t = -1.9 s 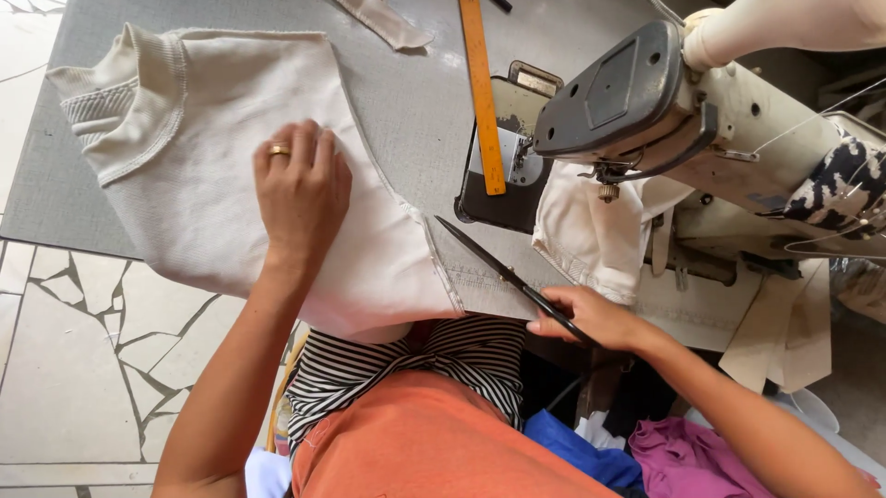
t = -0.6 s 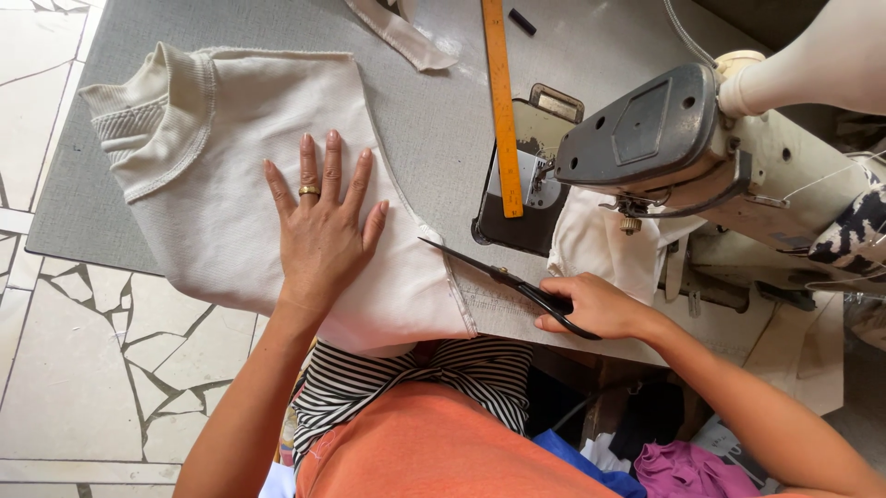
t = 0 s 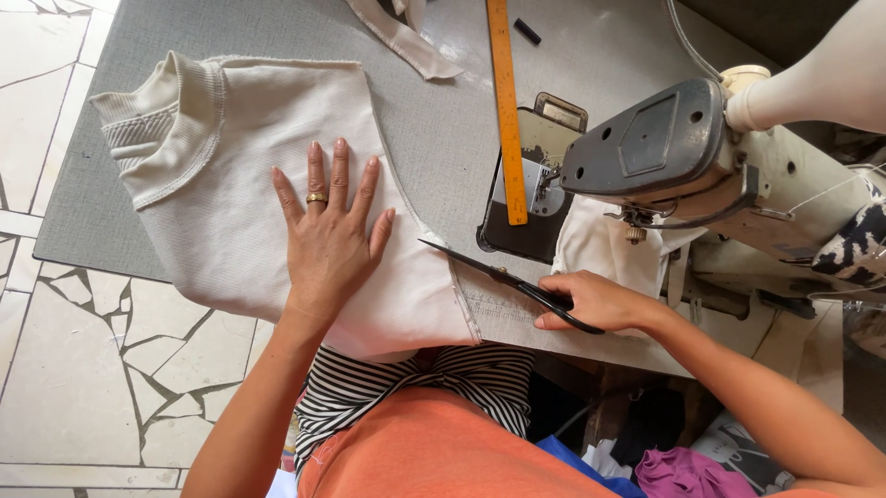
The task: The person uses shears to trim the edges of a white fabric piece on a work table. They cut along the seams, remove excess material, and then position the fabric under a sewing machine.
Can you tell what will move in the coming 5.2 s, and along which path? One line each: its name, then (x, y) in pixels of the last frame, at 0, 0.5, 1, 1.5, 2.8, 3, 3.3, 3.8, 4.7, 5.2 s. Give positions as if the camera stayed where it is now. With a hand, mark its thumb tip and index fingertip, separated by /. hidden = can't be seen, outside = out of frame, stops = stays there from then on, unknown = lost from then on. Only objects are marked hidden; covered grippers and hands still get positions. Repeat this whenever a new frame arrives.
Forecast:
black tailor's shears: (509, 279) (509, 275) (509, 281) (498, 280) (471, 279) (470, 282) (464, 281) (447, 268) (430, 251) (417, 248)
left hand: (394, 212)/(376, 159) (394, 212)/(376, 159) (393, 212)/(376, 159) (392, 212)/(375, 159) (381, 205)/(370, 157) (383, 206)/(372, 158) (357, 153)/(348, 96) (354, 149)/(344, 93) stops
right hand: (538, 324)/(554, 312) (544, 314)/(555, 308) (543, 322)/(556, 320) (528, 321)/(538, 318) (492, 328)/(505, 327) (487, 332)/(501, 336) (484, 331)/(498, 338) (456, 323)/(475, 323) (434, 307)/(450, 311) (419, 310)/(436, 317)

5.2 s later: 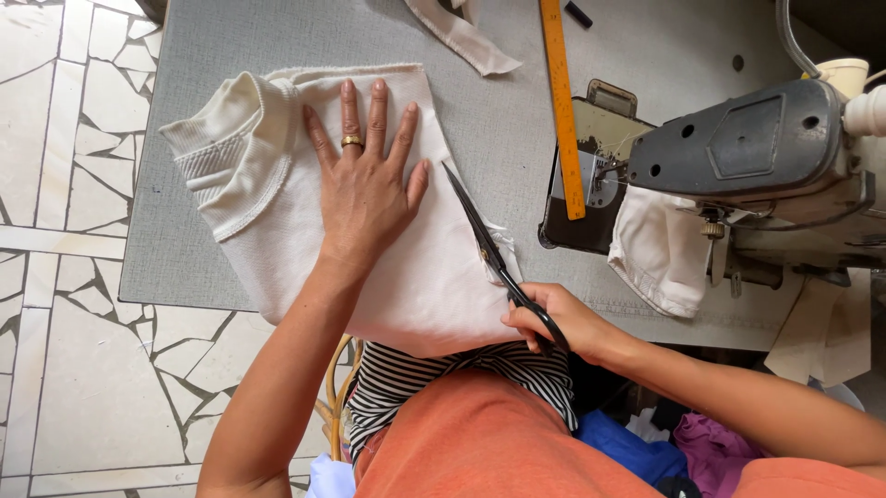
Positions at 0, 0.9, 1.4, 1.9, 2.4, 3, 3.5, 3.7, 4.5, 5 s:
black tailor's shears: (493, 256) (473, 234) (470, 232) (470, 230) (475, 236) (460, 206) (457, 203) (455, 199) (455, 187) (449, 172)
right hand: (501, 318)/(520, 324) (474, 290)/(494, 301) (474, 290)/(484, 300) (472, 289)/(481, 300) (481, 296)/(487, 306) (463, 263)/(468, 271) (457, 257)/(469, 268) (457, 255)/(466, 264) (454, 245)/(464, 254) (446, 223)/(457, 233)

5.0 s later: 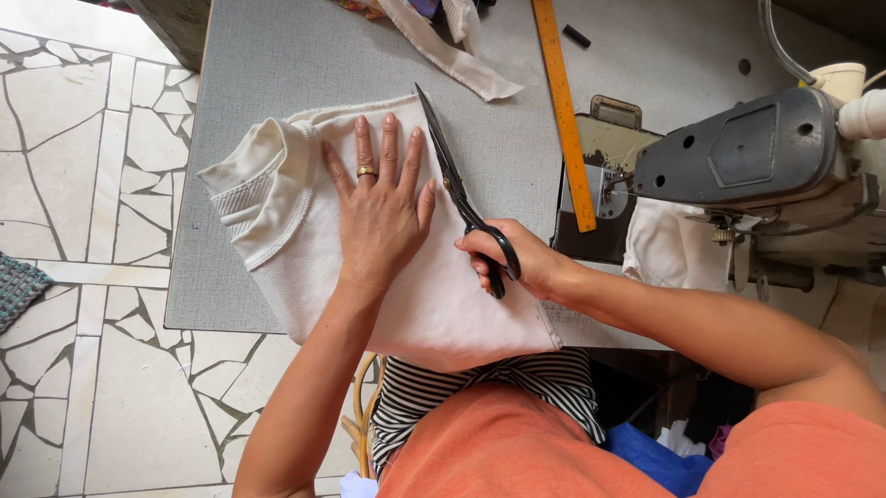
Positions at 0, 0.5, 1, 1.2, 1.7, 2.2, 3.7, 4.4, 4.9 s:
black tailor's shears: (458, 195) (463, 199) (470, 192) (470, 191) (525, 271) (613, 310) (572, 303) (553, 304) (540, 306)
thin white fabric strip: (455, 163) (455, 163) (455, 163) (455, 163) (481, 161) (562, 179) stops
left hand: (435, 183)/(420, 130) (441, 188)/(426, 136) (444, 193)/(430, 140) (444, 194)/(430, 141) (450, 196)/(436, 146) (472, 215)/(436, 143) (469, 211)/(430, 142) (463, 209)/(425, 143) (460, 208)/(424, 140)
right hand: (457, 243)/(468, 252) (462, 244)/(475, 253) (465, 234)/(476, 249) (466, 236)/(479, 246) (537, 310)/(554, 318) (632, 358)/(649, 361) (602, 349)/(628, 341) (583, 354)/(602, 351) (555, 365)/(567, 364)

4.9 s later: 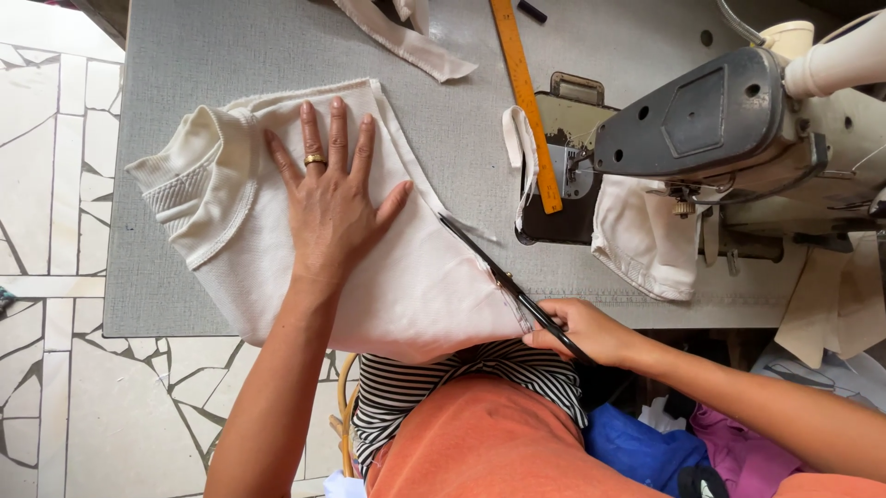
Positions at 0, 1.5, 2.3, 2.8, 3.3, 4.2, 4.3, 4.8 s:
black tailor's shears: (507, 282) (466, 257) (446, 242) (429, 219) (427, 219) (408, 183) stops
left hand: (412, 183)/(369, 113) (403, 177)/(370, 114) (394, 171)/(368, 116) stops
right hand: (524, 340)/(536, 338) (478, 310)/(503, 315) (455, 297)/(476, 304) (432, 276)/(458, 287) (429, 275)/(444, 285) (407, 235)/(420, 243) (407, 232)/(422, 241) (405, 213)/(418, 239)

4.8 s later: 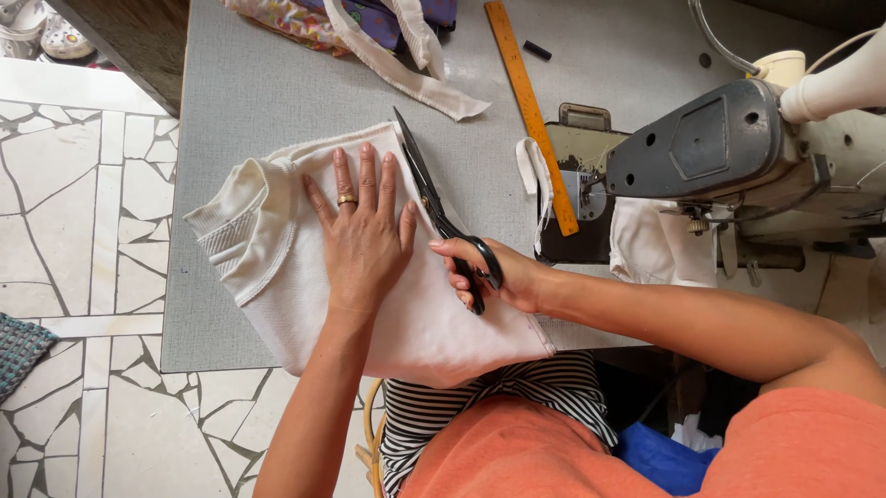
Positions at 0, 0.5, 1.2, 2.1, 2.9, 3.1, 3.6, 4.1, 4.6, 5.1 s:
black tailor's shears: (435, 212) (429, 203) (489, 301) (520, 361) (718, 269) (712, 252) (706, 249) stops
white top with ribbed collar: (364, 256) (364, 256) (364, 256) (364, 256) (363, 256) (341, 257) (326, 247) (351, 259) (337, 273) (310, 259)
thin white fabric strip: (536, 178) (536, 178) (536, 178) (517, 109) hidden hidden hidden hidden hidden hidden
thin white fabric strip: (439, 198) (439, 198) (439, 198) (496, 109) hidden hidden hidden hidden hidden hidden
left hand: (414, 205)/(392, 156) (410, 202)/(392, 156) (413, 211)/(397, 161) (503, 78)/(512, 92) (446, 242)/(415, 190) (422, 227)/(389, 178) (391, 208)/(354, 161) (319, 203)/(325, 174) (275, 169)/(234, 115) (458, 255)/(459, 239)
right hand: (432, 245)/(444, 268) (428, 242)/(441, 259) (507, 364)/(526, 368) (535, 412)/(560, 421) (706, 313)/(729, 328) (697, 289)/(741, 281) (623, 390)/(629, 406) (554, 386)/(542, 360) (591, 432)/(616, 424) (561, 401)/(565, 375)

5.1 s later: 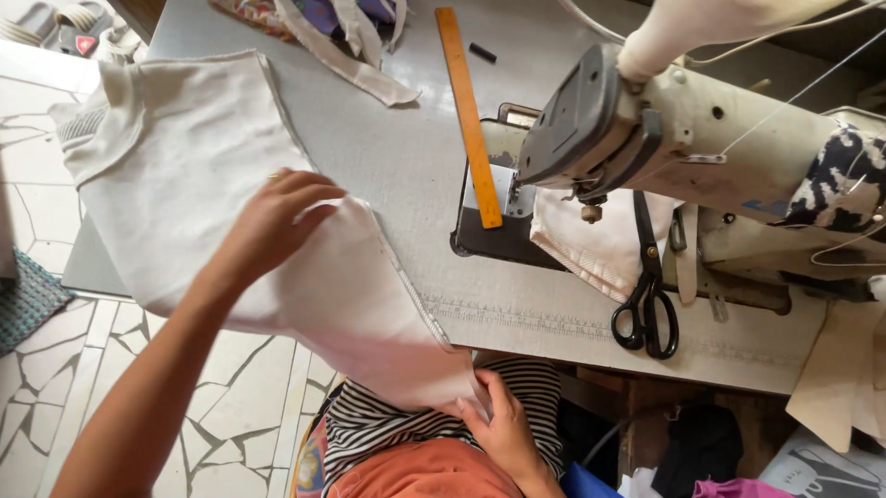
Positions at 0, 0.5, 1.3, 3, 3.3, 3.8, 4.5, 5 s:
white top with ribbed collar: (242, 221) (251, 211) (250, 212) (303, 234) (314, 236) (325, 232) (329, 229) (332, 222)
orange wooden ruler: (468, 119) (468, 119) outside (436, 41) stops
left hand: (337, 210)/(343, 196) (356, 209)/(353, 205) (339, 195)/(351, 181) (505, 178)/(497, 178) (508, 208)/(501, 201) (500, 248)/(513, 226) (500, 233)/(517, 210) (501, 230)/(522, 205)
right hand: (461, 403)/(474, 377) (466, 253)/(466, 240) (384, 59)/(359, 19) (444, 453)/(441, 447) (447, 465)/(437, 448) (531, 263)/(522, 247) (544, 223)/(524, 203) (554, 200)/(548, 187)

